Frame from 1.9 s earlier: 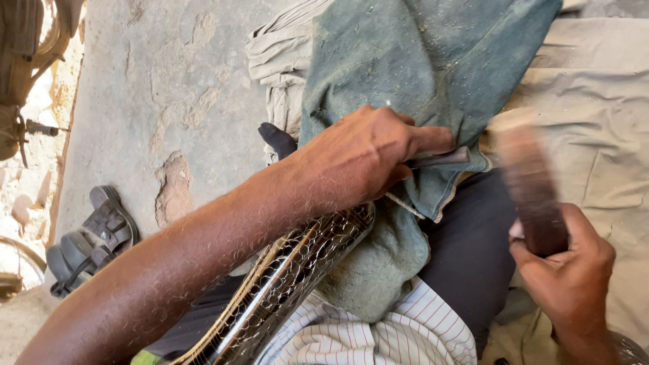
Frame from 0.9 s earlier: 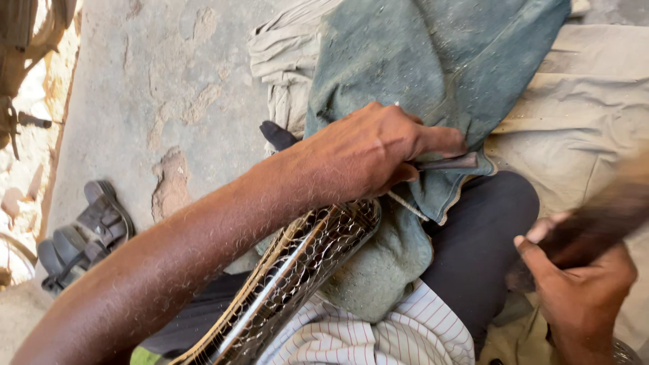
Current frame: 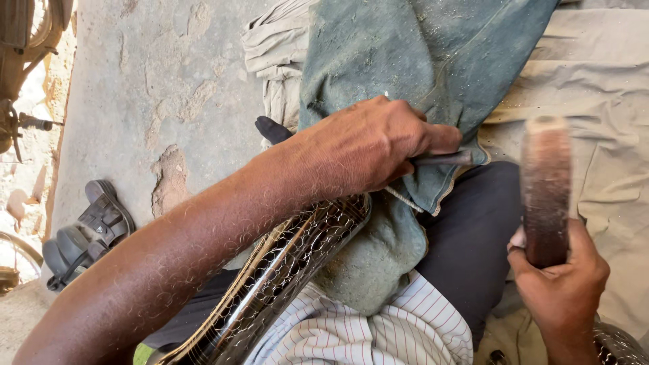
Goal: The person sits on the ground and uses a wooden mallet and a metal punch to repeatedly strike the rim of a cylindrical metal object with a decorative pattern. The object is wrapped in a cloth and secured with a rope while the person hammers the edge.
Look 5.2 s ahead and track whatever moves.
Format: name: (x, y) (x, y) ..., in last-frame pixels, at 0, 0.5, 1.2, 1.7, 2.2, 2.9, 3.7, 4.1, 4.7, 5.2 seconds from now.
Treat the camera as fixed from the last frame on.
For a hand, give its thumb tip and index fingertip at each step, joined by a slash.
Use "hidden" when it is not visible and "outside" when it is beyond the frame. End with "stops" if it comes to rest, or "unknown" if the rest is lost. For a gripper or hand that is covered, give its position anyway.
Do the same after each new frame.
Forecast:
wooden mallet: (546, 193) (579, 218) (584, 192) (613, 91) (492, 109) (563, 108) (599, 205) (527, 191) (516, 171) (609, 149)
metal punch: (440, 159) (440, 162) (405, 115) (410, 119) (412, 127) (419, 129) (434, 143) (437, 154) (435, 154) (435, 148)
left hand: (425, 145)/(457, 138) (426, 138)/(465, 144) (395, 144)/(400, 110) (397, 149)/(416, 99) (401, 152)/(421, 102) (403, 155)/(434, 110) (419, 166)/(453, 130) (409, 167)/(456, 140) (412, 160)/(466, 128) (413, 160)/(459, 128)
right hand: (514, 245)/(532, 234) (509, 249)/(532, 230) (535, 223)/(561, 202) (551, 175)/(575, 129) (515, 175)/(526, 129) (523, 189)/(536, 149) (510, 241)/(533, 232) (515, 241)/(546, 225) (517, 216)/(547, 212) (518, 196)/(542, 191)

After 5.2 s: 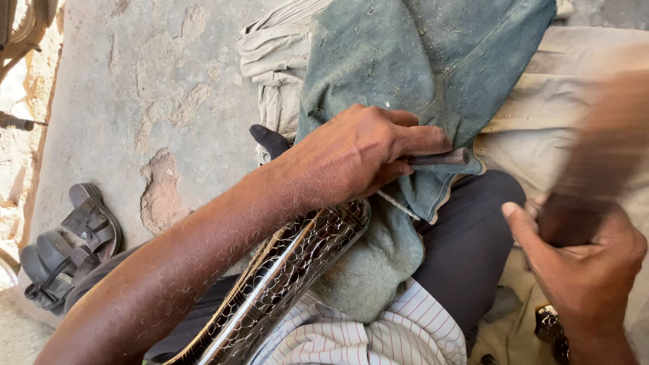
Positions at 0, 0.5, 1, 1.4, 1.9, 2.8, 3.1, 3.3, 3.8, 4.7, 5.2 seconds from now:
wooden mallet: (598, 162) (545, 161) (498, 157) (504, 153) (615, 156) (552, 155) (525, 163) (525, 158) (573, 154) (529, 159) (541, 145)
metal punch: (434, 159) (433, 155) (432, 156) (430, 155) (430, 153) (428, 151) (429, 151) (429, 150) (427, 149) (423, 144) (419, 142)
left hand: (413, 170)/(458, 141) (408, 173)/(446, 141) (412, 168)/(449, 141) (411, 167)/(450, 138) (410, 164)/(442, 138) (420, 167)/(458, 131) (407, 168)/(441, 139) (412, 161)/(445, 134) (412, 164)/(438, 134) (405, 157)/(437, 125) (417, 159)/(444, 118)
right hand: (512, 205)/(535, 201) (503, 207)/(530, 203) (504, 205)/(534, 197) (514, 209)/(543, 194) (525, 202)/(548, 204) (515, 208)/(545, 204) (510, 210)/(534, 205) (517, 207)/(543, 199) (514, 201)/(539, 195) (520, 201)/(539, 195) (526, 196)/(551, 187)

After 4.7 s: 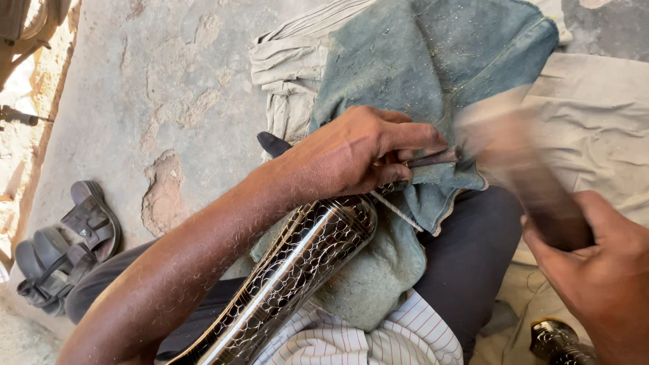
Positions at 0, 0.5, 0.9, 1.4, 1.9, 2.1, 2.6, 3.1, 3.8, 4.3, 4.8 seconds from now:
wooden mallet: (529, 177) (541, 165) (524, 166) (586, 155) (609, 168) (611, 188) (616, 185) (603, 239) outside outside (642, 116)
metal punch: (429, 159) (427, 158) (427, 158) (429, 156) (430, 155) (430, 154) (430, 154) (414, 123) (424, 136) (424, 141) (421, 136)
left hand: (412, 171)/(444, 142) (424, 174)/(452, 136) (423, 174)/(451, 138) (421, 171)/(448, 135) (427, 170)/(449, 137) (408, 173)/(438, 138) (411, 172)/(441, 137) (398, 153)/(417, 110) (407, 168)/(432, 122) (411, 174)/(439, 126) (408, 173)/(437, 118)
right hand: (520, 217)/(538, 213) (526, 213)/(550, 205) (524, 211)/(546, 196) (523, 219)/(545, 201) (531, 219)/(558, 214) (533, 214)/(564, 209) (537, 221)/(569, 221) (561, 222)/(579, 223) (601, 193)/(609, 199) (598, 209)/(610, 200) (584, 199)/(589, 185)

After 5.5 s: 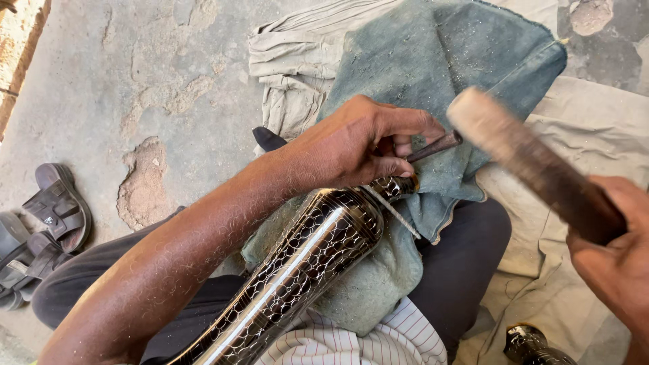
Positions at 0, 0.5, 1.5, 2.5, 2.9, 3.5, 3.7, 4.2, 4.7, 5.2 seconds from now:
wooden mallet: (537, 167) (627, 172) (604, 148) (536, 146) (525, 143) (517, 154) (613, 204) (613, 125) (519, 137) (621, 159)
right hand: (571, 214)/(588, 183) (573, 221)/(592, 200) (561, 218)/(571, 212) (557, 215)/(572, 181) (558, 218)/(573, 185) (546, 206)/(564, 189) (565, 191)/(585, 188) (553, 199)/(585, 175) (557, 210)/(572, 177) (562, 201)/(584, 159)

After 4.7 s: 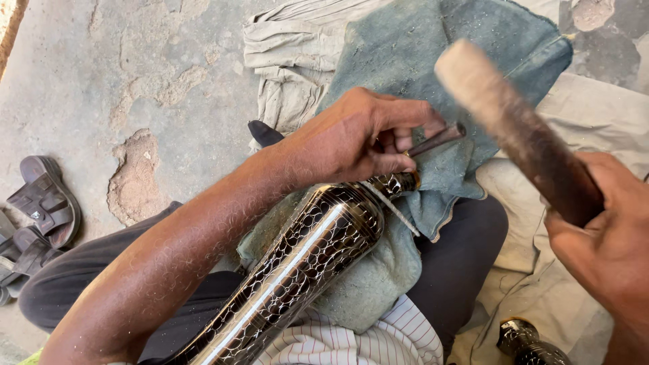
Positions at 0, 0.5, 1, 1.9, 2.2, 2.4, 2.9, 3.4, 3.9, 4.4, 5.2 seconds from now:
wooden mallet: (520, 135) (624, 158) (633, 201) (420, 296) hidden hidden hidden hidden (426, 260) (527, 257) (507, 269)
metal punch: (433, 142) (429, 141) (427, 141) (128, 268) (72, 346) (183, 333) (186, 315) outside (386, 193) (441, 185) (438, 197)
black and gold patterned metal vase: (296, 255) (296, 255) (296, 255) (296, 255) (294, 259) (306, 249) (300, 243) (301, 278) stops
left hand: (418, 170)/(444, 130) (414, 169)/(442, 125) (413, 169)/(437, 123) (139, 292)/(165, 294) (152, 348)/(165, 332) (235, 348)/(243, 335) (234, 326)/(241, 312) outside (377, 233)/(386, 218) (425, 188)/(450, 181) (426, 184)/(448, 187)
right hand: (555, 208)/(572, 175) (562, 200)/(585, 158) (573, 215)/(599, 189) (441, 266)/(452, 243) (381, 263)/(401, 217) (379, 263)/(388, 215) (388, 248)/(394, 212) (400, 264)/(402, 228) (414, 258)/(417, 215) (464, 291)/(497, 273) (444, 306)/(463, 299)

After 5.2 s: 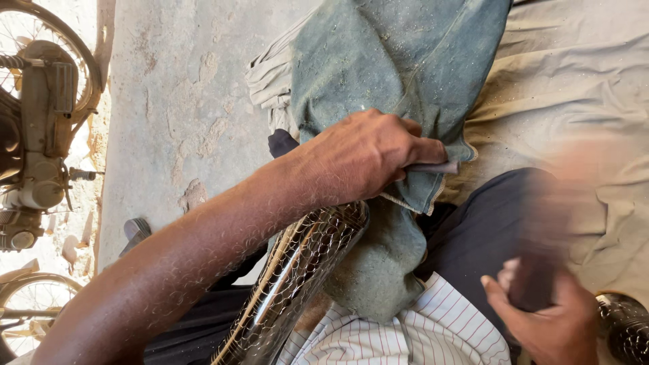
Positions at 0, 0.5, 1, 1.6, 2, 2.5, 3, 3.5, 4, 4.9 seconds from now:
wooden mallet: (550, 228) (595, 209) (562, 77) (620, 103) (536, 111) outside (646, 168) (564, 62) (563, 25) outside
metal punch: (431, 167) (379, 128) (394, 130) (395, 131) (393, 130) (398, 129) (385, 115) (385, 117) (384, 115) (372, 104)
left hand: (413, 157)/(440, 154) (376, 150)/(389, 114) (391, 154)/(398, 117) (390, 158)/(403, 113) (391, 154)/(403, 111) (391, 157)/(407, 109) (382, 141)/(397, 99) (381, 150)/(384, 103) (384, 149)/(382, 100) (378, 138)/(377, 97)
right hand: (487, 282)/(505, 271) (535, 231)/(565, 220) (571, 164)/(576, 131) (583, 163)/(594, 125) (584, 167)/(598, 144) (595, 165)/(617, 144) (589, 172)/(626, 139) (632, 127)/(632, 101) (627, 130)/(598, 99) (638, 109)/outside

